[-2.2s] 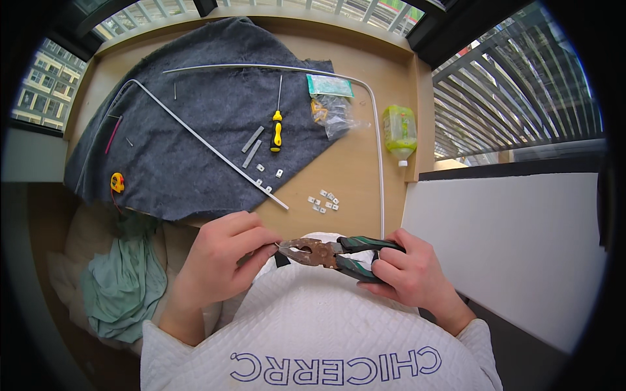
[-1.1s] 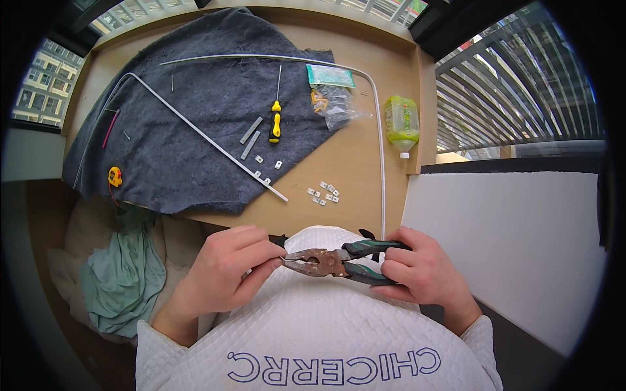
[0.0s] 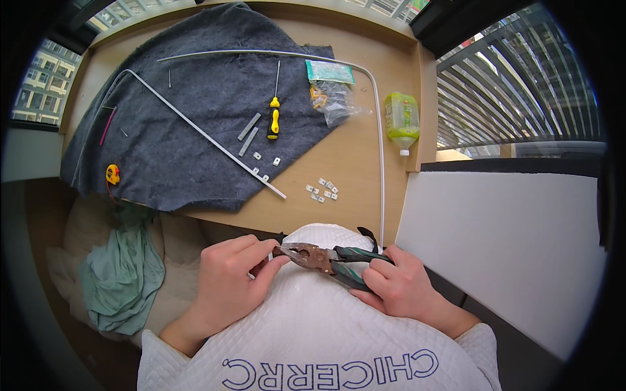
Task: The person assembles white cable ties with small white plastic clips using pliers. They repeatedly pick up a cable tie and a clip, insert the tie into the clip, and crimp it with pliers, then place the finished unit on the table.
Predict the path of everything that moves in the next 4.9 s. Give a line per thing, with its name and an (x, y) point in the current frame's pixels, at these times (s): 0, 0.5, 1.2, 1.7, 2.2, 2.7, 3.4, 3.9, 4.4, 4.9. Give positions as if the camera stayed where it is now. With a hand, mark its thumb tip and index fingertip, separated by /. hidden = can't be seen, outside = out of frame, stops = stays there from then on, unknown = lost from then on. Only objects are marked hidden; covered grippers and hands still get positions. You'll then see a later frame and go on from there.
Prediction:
rusty pliers with green-black handles: (328, 260) (343, 262) (335, 269) (327, 262) (328, 252) (334, 262) (330, 263) (324, 237) (323, 231) (315, 222)
short bent strip with white clip: (273, 251) (269, 255) (264, 264) (267, 247) (262, 232) (258, 249) (271, 246) (283, 224) (286, 213) (250, 218)
left hand: (283, 260)/(275, 249) (259, 254)/(272, 236) (264, 264)/(270, 253) (263, 249)/(264, 242) (267, 234)/(266, 222) (262, 257)/(265, 262) (270, 257)/(262, 261) (283, 235)/(278, 242) (283, 217)/(291, 208) (249, 214)/(258, 208)
right hand: (355, 292)/(380, 285) (366, 291)/(393, 278) (363, 293)/(391, 283) (355, 292)/(386, 287) (351, 287)/(378, 277) (358, 292)/(384, 277) (363, 281)/(378, 258) (350, 243)/(353, 230) (348, 237)/(349, 225) (333, 238)/(325, 218)

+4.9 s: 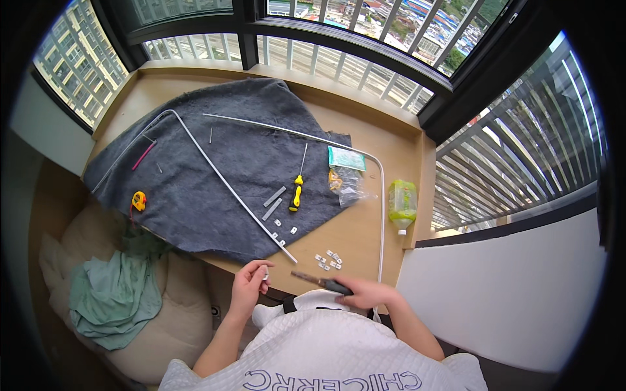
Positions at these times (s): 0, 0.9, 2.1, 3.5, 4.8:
rusty pliers with green-black handles: (321, 282) (320, 193) stops
short bent strip with white clip: (265, 273) (332, 276) (343, 332) hidden (279, 269)
left hand: (265, 269)/(273, 266) (328, 277)/(331, 272) (347, 338)/(349, 322) (302, 252)/(301, 248) (285, 272)/(285, 267)
right hand: (333, 300)/(328, 283) (333, 277)/(328, 273) (341, 333)/(339, 333) (335, 263)/(337, 259) (308, 224)/(320, 209)

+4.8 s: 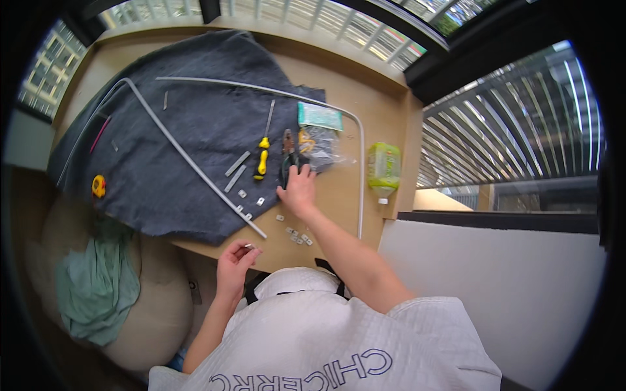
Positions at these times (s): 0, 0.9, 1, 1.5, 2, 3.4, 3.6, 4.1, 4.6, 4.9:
rusty pliers with green-black handles: (290, 152) (329, 340) (333, 344) (341, 358) (339, 362) (321, 365) (319, 359) (334, 348) (343, 341) (342, 342)
short bent strip with white clip: (248, 247) (254, 328) (261, 335) (281, 347) (282, 353) (276, 355) (276, 347) (271, 338) (277, 333) (283, 330)
left hand: (255, 251)/(255, 244) (258, 327)/(257, 323) (266, 334)/(267, 331) (283, 347)/(287, 344) (284, 354)/(290, 350) (281, 363)/(268, 362) (281, 354)/(268, 355) (273, 343)/(280, 342) (274, 335)/(291, 324) (281, 331)/(292, 327)
right hand: (281, 189)/(294, 172) (341, 352)/(362, 342) (344, 355)/(366, 346) (351, 365)/(374, 355) (351, 367)/(372, 357) (340, 373)/(362, 363) (337, 370)/(362, 359) (344, 360)/(368, 349) (350, 354)/(372, 345) (348, 354)/(373, 345)

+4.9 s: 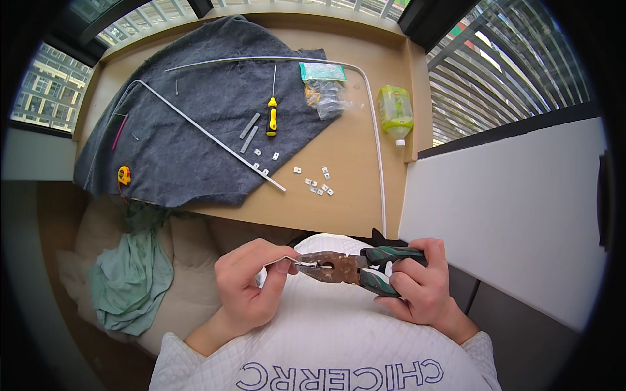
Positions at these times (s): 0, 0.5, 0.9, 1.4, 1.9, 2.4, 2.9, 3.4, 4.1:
rusty pliers with green-black handles: (352, 268) (347, 261) (359, 251) (346, 255) (335, 240) (330, 228) (335, 282) (338, 319) hidden
short bent strip with white clip: (285, 258) (282, 248) (260, 229) (286, 245) (291, 222) (307, 223) (316, 293) (316, 331) hidden
left hand: (283, 260)/(294, 253) (284, 249)/(290, 250) (260, 233)/(270, 226) (280, 256)/(282, 254) (292, 232)/(288, 229) (308, 228)/(307, 226) (316, 295)/(317, 290) (316, 334)/(315, 328) (287, 322)/(282, 317)
right hand: (372, 299)/(399, 286) (373, 297)/(403, 286) (379, 295)/(394, 281) (374, 297)/(396, 282) (353, 268)/(369, 250) (342, 242)/(345, 233) (343, 289)/(340, 280) (346, 322)/(347, 315) (335, 304)/(327, 294)

